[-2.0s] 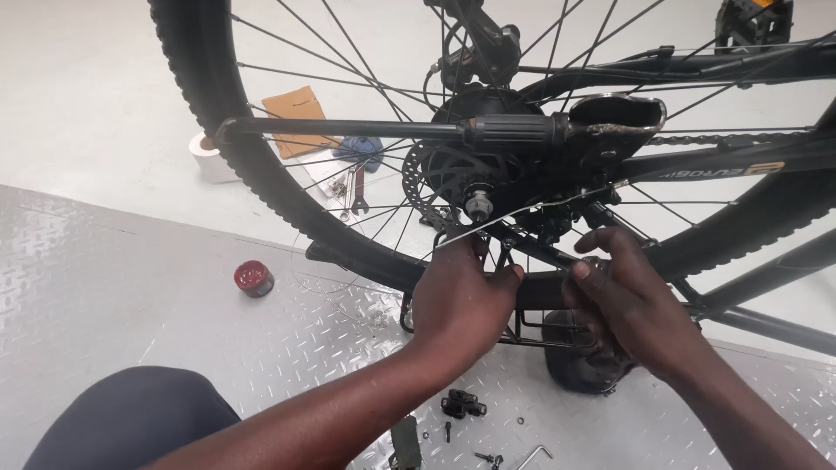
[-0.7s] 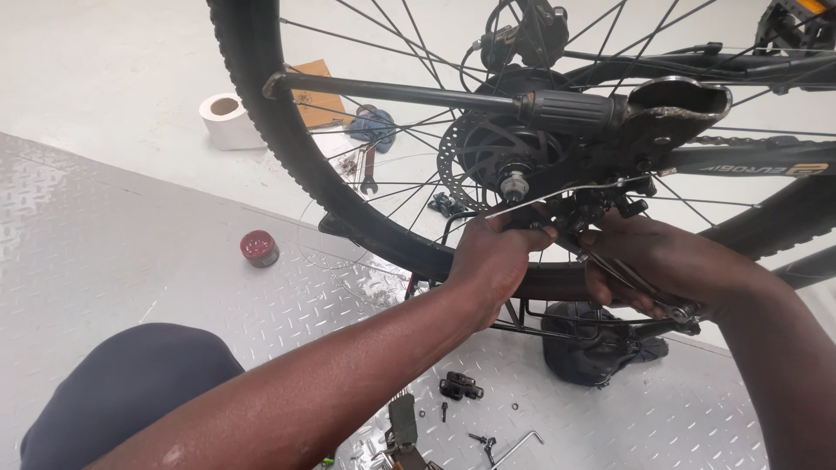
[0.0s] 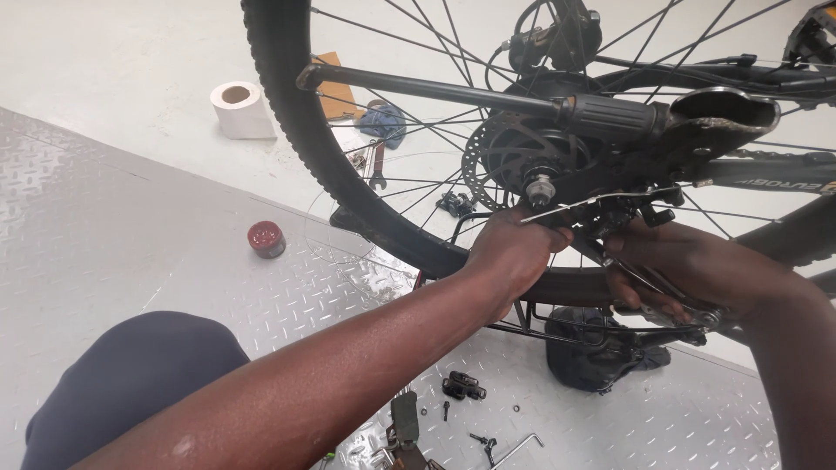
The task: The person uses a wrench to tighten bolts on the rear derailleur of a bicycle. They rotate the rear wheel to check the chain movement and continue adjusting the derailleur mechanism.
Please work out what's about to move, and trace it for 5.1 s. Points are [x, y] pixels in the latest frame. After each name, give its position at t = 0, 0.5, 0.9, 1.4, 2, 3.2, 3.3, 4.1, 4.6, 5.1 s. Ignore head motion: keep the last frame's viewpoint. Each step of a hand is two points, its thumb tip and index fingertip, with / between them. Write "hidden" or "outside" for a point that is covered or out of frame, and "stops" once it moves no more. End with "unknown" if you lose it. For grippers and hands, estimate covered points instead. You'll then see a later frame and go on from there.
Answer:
folding hex key multi-tool: [664, 292] [671, 273] [679, 274] [681, 284] [669, 290] [619, 289] [629, 294] [631, 369] [575, 310] [524, 261]
silver L-shaped Allen key: [515, 449] [515, 449] [515, 449] [515, 449] [515, 449] [515, 449] [515, 449] [515, 449] [511, 457] [540, 329]
left hand: [567, 237]/[569, 228] [580, 242]/[575, 234] [597, 255]/[581, 231] [606, 246]/[580, 221] [594, 268]/[566, 226] [602, 256]/[606, 284] [603, 267]/[611, 282] [639, 308]/[629, 316] [603, 305]/[602, 356] [564, 258]/[556, 274]
right hand: [607, 241]/[631, 304] [616, 240]/[642, 283] [614, 253]/[650, 278] [610, 253]/[616, 287] [613, 247]/[603, 268] [603, 319]/[613, 285] [630, 319]/[605, 259] [593, 352]/[571, 378] [509, 444]/[531, 457] [544, 350]/[540, 370]

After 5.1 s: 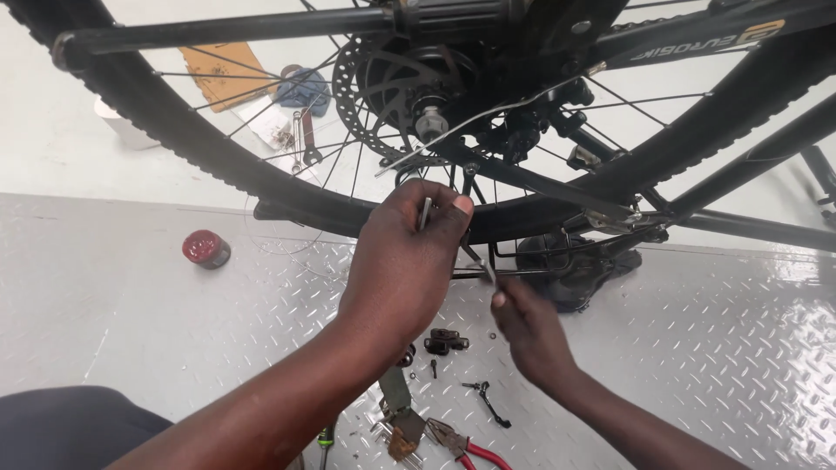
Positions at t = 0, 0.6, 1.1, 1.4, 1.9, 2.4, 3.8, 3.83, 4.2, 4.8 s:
folding hex key multi-tool: [425, 215] [427, 204] [432, 222] [425, 228] [393, 192] [409, 193] [419, 186] [420, 186] [461, 246] [461, 214]
silver L-shaped Allen key: [490, 273] [519, 194] [498, 196] [489, 198] [500, 196] [498, 198] [497, 230] [497, 230] [505, 190] [517, 195]
left hand: [466, 200]/[465, 220] [461, 198]/[454, 203] [452, 223]/[457, 220] [452, 230]/[455, 230] [426, 180]/[419, 176] [439, 189]/[428, 177] [442, 180]/[445, 179] [445, 182]/[447, 183] [489, 237]/[487, 258] [501, 207]/[509, 225]
right hand: [495, 295]/[498, 315] [528, 211]/[539, 171] [505, 218]/[528, 162] [497, 222]/[520, 158] [501, 210]/[529, 153] [504, 204]/[522, 160] [510, 202]/[514, 168] [508, 200]/[513, 164] [517, 210]/[513, 171] [579, 173]/[555, 174]

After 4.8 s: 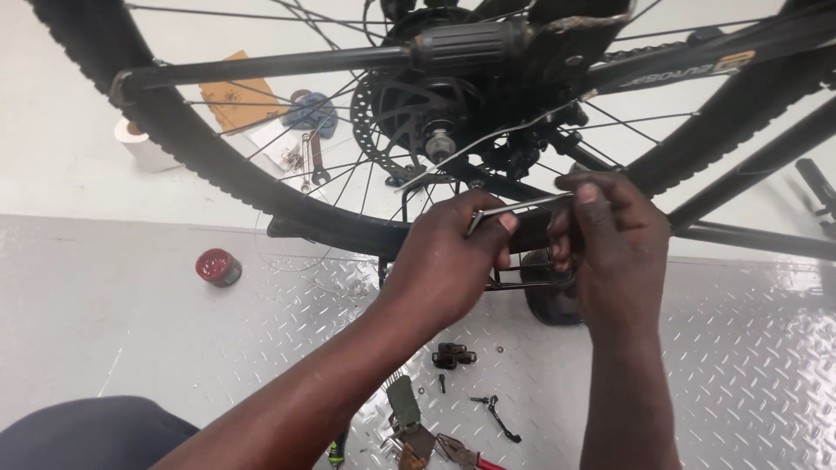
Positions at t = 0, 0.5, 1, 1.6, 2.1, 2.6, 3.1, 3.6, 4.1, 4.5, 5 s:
folding hex key multi-tool: [473, 225] [465, 220] [459, 216] [465, 219] [465, 215] [463, 215] [455, 212] [451, 212] [463, 218] [453, 218] [453, 219]
silver L-shaped Allen key: [525, 205] [566, 184] [563, 183] [555, 190] [551, 191] [565, 205] [564, 199] stops
left hand: [510, 217]/[517, 233] [501, 227]/[505, 227] [497, 225]/[502, 227] [498, 228]/[500, 223] [498, 225]/[498, 219] [501, 214]/[503, 226] [493, 215]/[501, 223] [489, 216]/[500, 222] [503, 216]/[505, 230] [494, 217]/[501, 228] [495, 218]/[499, 232]
right hand: [581, 185]/[559, 186] [628, 179]/[610, 175] [607, 185]/[591, 176] [595, 198]/[582, 189] [578, 198]/[563, 215] [581, 223]/[590, 211] [571, 211]/[620, 235] [577, 201]/[609, 229] [555, 227]/[582, 237] [602, 238]/[556, 220] [573, 233]/[584, 224]

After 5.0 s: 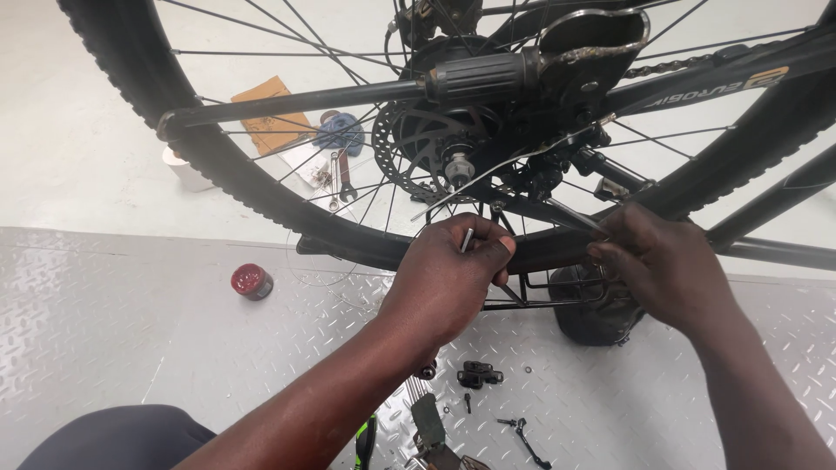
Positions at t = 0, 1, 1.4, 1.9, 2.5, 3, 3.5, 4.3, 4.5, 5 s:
folding hex key multi-tool: [466, 240] [472, 267] [490, 286] [448, 253] [470, 268] [477, 266] [463, 348] [507, 379] [487, 376] [510, 329]
silver L-shaped Allen key: [580, 218] [588, 220] hidden hidden hidden hidden [536, 280] [489, 417] [474, 431] hidden
left hand: [509, 239]/[513, 254] [518, 270]/[521, 284] [543, 282]/[544, 314] [502, 240]/[517, 269] [518, 261]/[523, 291] [535, 254]/[544, 282] [515, 233]/[540, 265] [515, 326]/[534, 344] [502, 284]/[529, 312] [468, 214]/[506, 225]
right hand: [596, 251]/[608, 242] [617, 244]/[608, 248] [525, 283]/[507, 276] [740, 155]/[749, 134] [745, 173]/[780, 157] [557, 262]/[544, 255] [533, 299]/[530, 263] [515, 421]/[510, 429] [498, 437]/[493, 425] [539, 395]/[488, 285]

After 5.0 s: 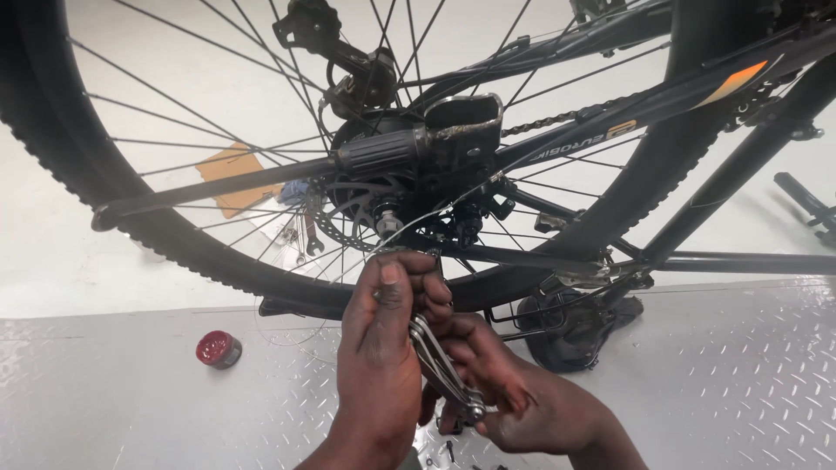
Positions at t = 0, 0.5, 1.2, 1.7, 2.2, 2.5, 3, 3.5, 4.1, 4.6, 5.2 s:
folding hex key multi-tool: [444, 368] [493, 287] [548, 205] [547, 199] [562, 211] [559, 204] [559, 212] [583, 215] [561, 205] [571, 210] [582, 212]
left hand: [392, 265]/[433, 269] [465, 298]/[472, 265] [473, 309]/[495, 331] [472, 309]/[496, 336] [552, 298]/[530, 244] [562, 216]/[539, 179] [576, 201]/[542, 199] [591, 215]/[564, 190] [605, 207]/[568, 209] [596, 195]/[562, 209] [594, 210]/[563, 221]
right hand: [472, 431]/[427, 327] [517, 319]/[514, 270] [550, 235]/[565, 188] [551, 223]/[561, 176] [569, 189]/[560, 214] [570, 221]/[570, 203] [571, 250]/[564, 211] [601, 191]/[585, 204] [599, 209]/[569, 204] [597, 231]/[590, 186] [585, 191]/[579, 225]

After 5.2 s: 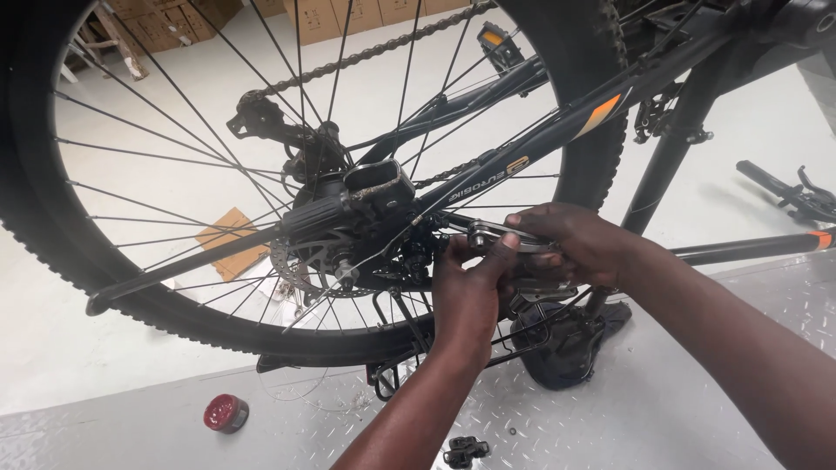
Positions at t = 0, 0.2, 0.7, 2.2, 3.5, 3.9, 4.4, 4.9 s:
folding hex key multi-tool: [509, 239] [482, 235] [497, 236] [480, 237] [499, 234] [489, 237] stops
left hand: [515, 237]/[496, 249] [505, 232]/[492, 219] [524, 229]/[495, 218] [498, 231]/[479, 224] [506, 229]/[490, 209] [497, 230]/[480, 214] [495, 240]/[485, 215] [503, 221]/[487, 242]
right hand: [510, 220]/[511, 250] [510, 229]/[497, 214] [517, 229]/[504, 250] [508, 250]/[500, 241] [531, 224]/[518, 260] [505, 271]/[488, 235] [499, 242]/[483, 238] [499, 260]/[506, 226]

